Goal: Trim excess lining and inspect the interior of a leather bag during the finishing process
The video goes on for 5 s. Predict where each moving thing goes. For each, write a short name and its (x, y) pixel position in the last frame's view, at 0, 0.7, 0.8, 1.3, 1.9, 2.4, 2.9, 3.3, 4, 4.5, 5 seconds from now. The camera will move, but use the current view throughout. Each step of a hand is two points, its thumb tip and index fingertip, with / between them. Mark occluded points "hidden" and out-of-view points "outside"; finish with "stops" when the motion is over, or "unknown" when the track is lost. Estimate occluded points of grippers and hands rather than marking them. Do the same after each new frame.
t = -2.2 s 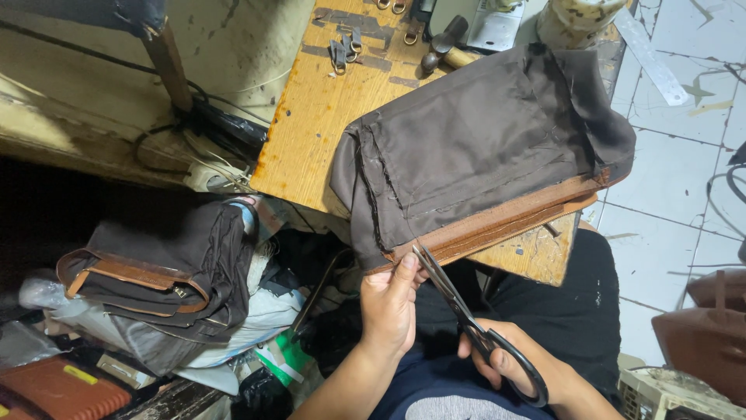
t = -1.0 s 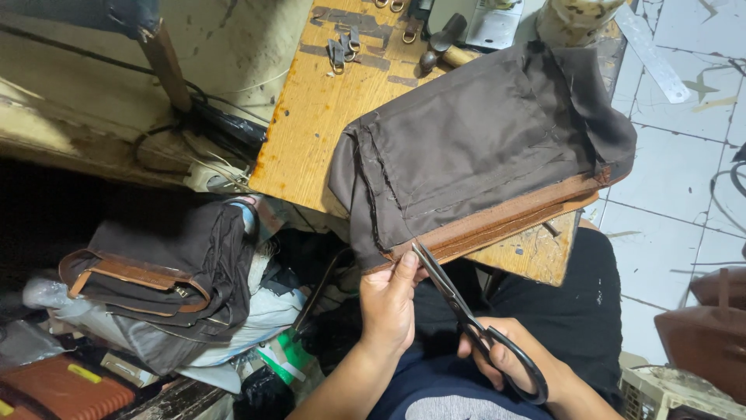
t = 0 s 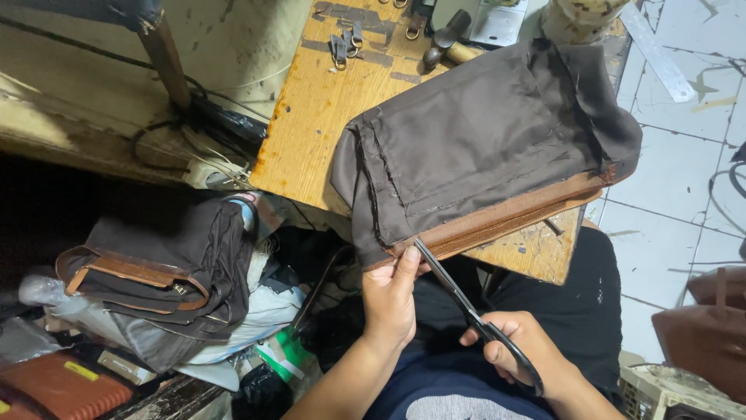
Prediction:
right hand: (488, 349)/(465, 345) (497, 353)/(460, 345) (496, 353)/(462, 345) (508, 352)/(465, 343) (512, 342)/(473, 354) (489, 352)/(462, 340) (501, 337)/(456, 348) (496, 342)/(459, 345) (506, 347)/(461, 354) (493, 349)/(460, 346) (487, 351)/(459, 343)

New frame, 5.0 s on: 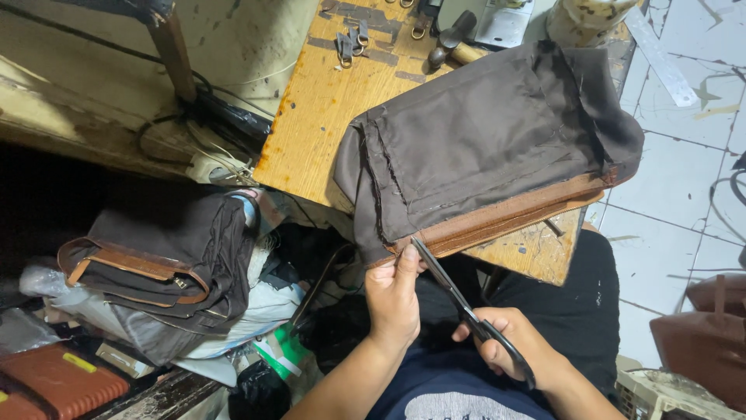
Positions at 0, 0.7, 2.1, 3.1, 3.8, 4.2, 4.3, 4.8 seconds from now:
black-handled scissors: (469, 313) (469, 319) (464, 317) (467, 319) (469, 317) (461, 316) (462, 315) (502, 307)
left hand: (411, 248)/(424, 247) (409, 252)/(419, 255) (408, 247)/(415, 240) (407, 252)/(417, 256) (407, 251)/(418, 259) (405, 250)/(415, 270) (405, 249)/(418, 264) (410, 263)/(424, 260)
right hand: (487, 349)/(458, 342) (501, 354)/(456, 348) (483, 352)/(452, 341) (499, 358)/(453, 347) (500, 346)/(457, 349) (485, 352)/(449, 341) (483, 351)/(449, 341) (513, 356)/(484, 324)

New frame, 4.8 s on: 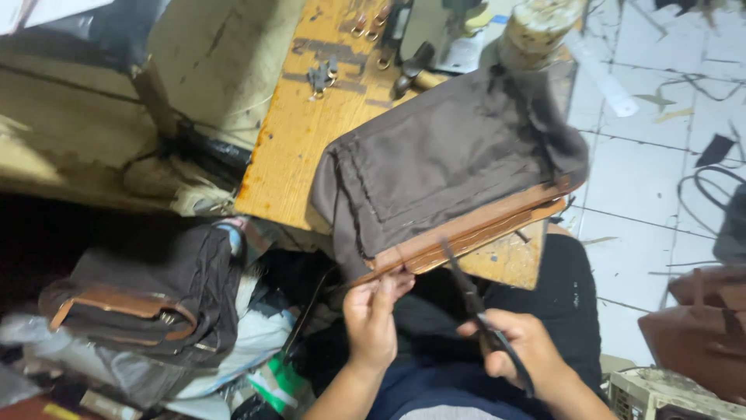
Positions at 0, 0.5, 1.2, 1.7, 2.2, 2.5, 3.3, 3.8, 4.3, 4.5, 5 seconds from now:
dark brown bag with tan leather trim: (449, 177) (449, 175) (402, 197) (407, 199) (408, 198) (410, 192) (409, 192) (404, 191) stops
black-handled scissors: (480, 315) (597, 179) (446, 114) (436, 147) (444, 157) stops
thin metal rod tool: (521, 234) (521, 234) (521, 234) (514, 223) (509, 213) (473, 286) (422, 302) (416, 304) (412, 304) (412, 303) hidden
left hand: (388, 279)/(402, 275) (395, 279)/(386, 252) (395, 294)/(381, 279) (407, 294)/(392, 274) (404, 301)/(394, 285) (391, 287)/(392, 280) (398, 301)/(393, 288) (396, 303)/(395, 280) stops
right hand: (492, 362)/(466, 334) (574, 208)/(592, 207) (471, 151)/(482, 116) (473, 162)/(470, 149) (524, 218)/(537, 228) (505, 303)/(500, 294) (433, 311)/(423, 303) (427, 304)/(420, 310) (419, 305)/(422, 319) (417, 307)/(413, 300) (419, 306)/(415, 301)

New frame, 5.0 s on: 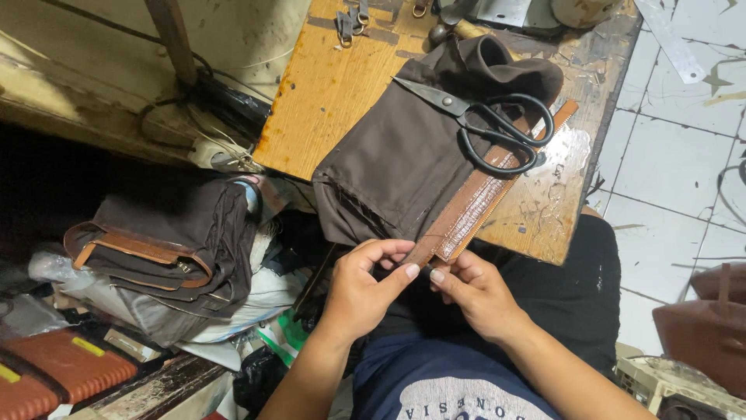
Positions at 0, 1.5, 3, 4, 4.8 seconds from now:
thin metal rod tool: hidden hidden (464, 298) (432, 279) hidden
left hand: (414, 266)/(413, 245) (418, 267)/(412, 247) (455, 299)/(455, 297) (421, 282)/(417, 247) (412, 269)/(420, 250)
right hand: (436, 274)/(431, 268) (430, 259)/(430, 269) (470, 308)/(472, 303) (440, 281)/(434, 282) (429, 270)/(417, 260)

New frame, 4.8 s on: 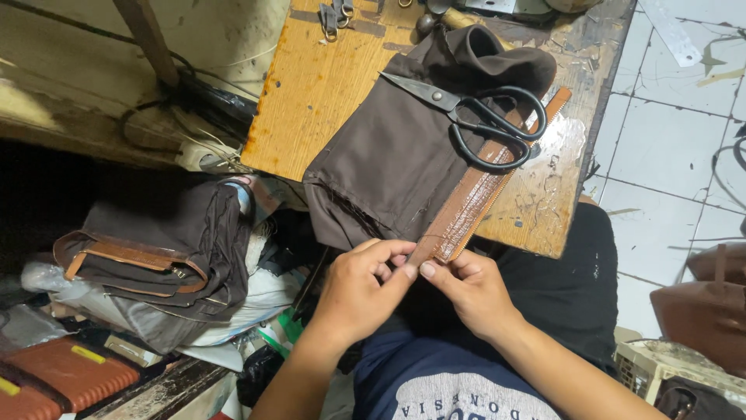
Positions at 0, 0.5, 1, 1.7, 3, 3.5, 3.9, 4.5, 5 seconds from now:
left hand: (408, 269)/(416, 249) (402, 258)/(408, 245) (401, 259)/(407, 247) (408, 260)/(400, 256) (411, 267)/(407, 243) (410, 271)/(408, 247) (408, 271)/(409, 244) (407, 275)/(406, 236) (405, 274)/(406, 234)
right hand: (425, 269)/(413, 259) (415, 262)/(420, 272) (424, 264)/(419, 275) (429, 269)/(416, 260) (436, 273)/(425, 258) (435, 271)/(424, 253) (434, 270)/(422, 254) (423, 277)/(424, 272) (420, 278)/(421, 271)

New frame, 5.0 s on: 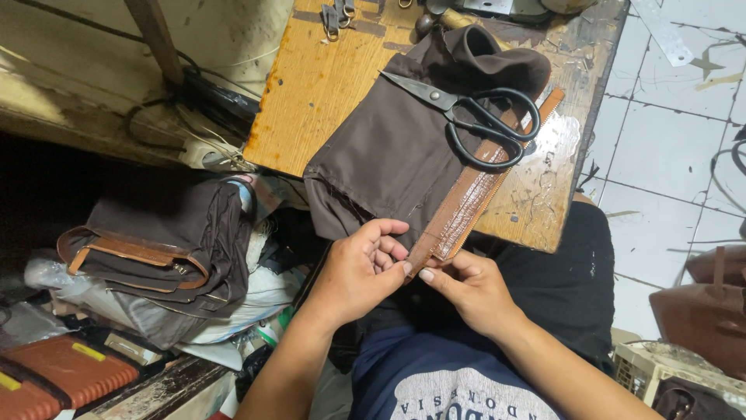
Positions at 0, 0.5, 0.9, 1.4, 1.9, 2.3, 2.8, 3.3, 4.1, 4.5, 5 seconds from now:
dark brown bag with tan leather trim: (417, 144) (418, 145) (417, 147) (416, 153) (410, 152) (423, 159) (423, 159) (423, 159) (423, 159) (425, 147) (422, 144)
thin metal rod tool: hidden hidden hidden hidden (552, 179) (537, 156) (544, 152) (542, 165) stops
small leather tab with brass ring: (404, 2) (404, 2) (404, 2) (404, 2) (404, 2) (404, 2) (403, 18) (400, 39) (441, 287) (427, 267) (422, 269)
left hand: (404, 266)/(405, 228) (403, 268)/(404, 237) (402, 268)/(403, 241) (395, 265)/(397, 240) (390, 259)/(392, 233) (380, 91)/(372, 67) outside (402, 36)/(403, 39) (430, 296)/(419, 280) (417, 278)/(407, 255) (415, 277)/(402, 248)
right hand: (418, 271)/(420, 265) (428, 262)/(421, 253) (434, 264)/(423, 251) (423, 269)/(423, 257) (548, 209)/(556, 191) (530, 169)/(543, 153) (536, 172)/(556, 145) (547, 169)/(572, 145) (449, 301)/(447, 299) (433, 278)/(431, 271) (428, 274)/(422, 269)

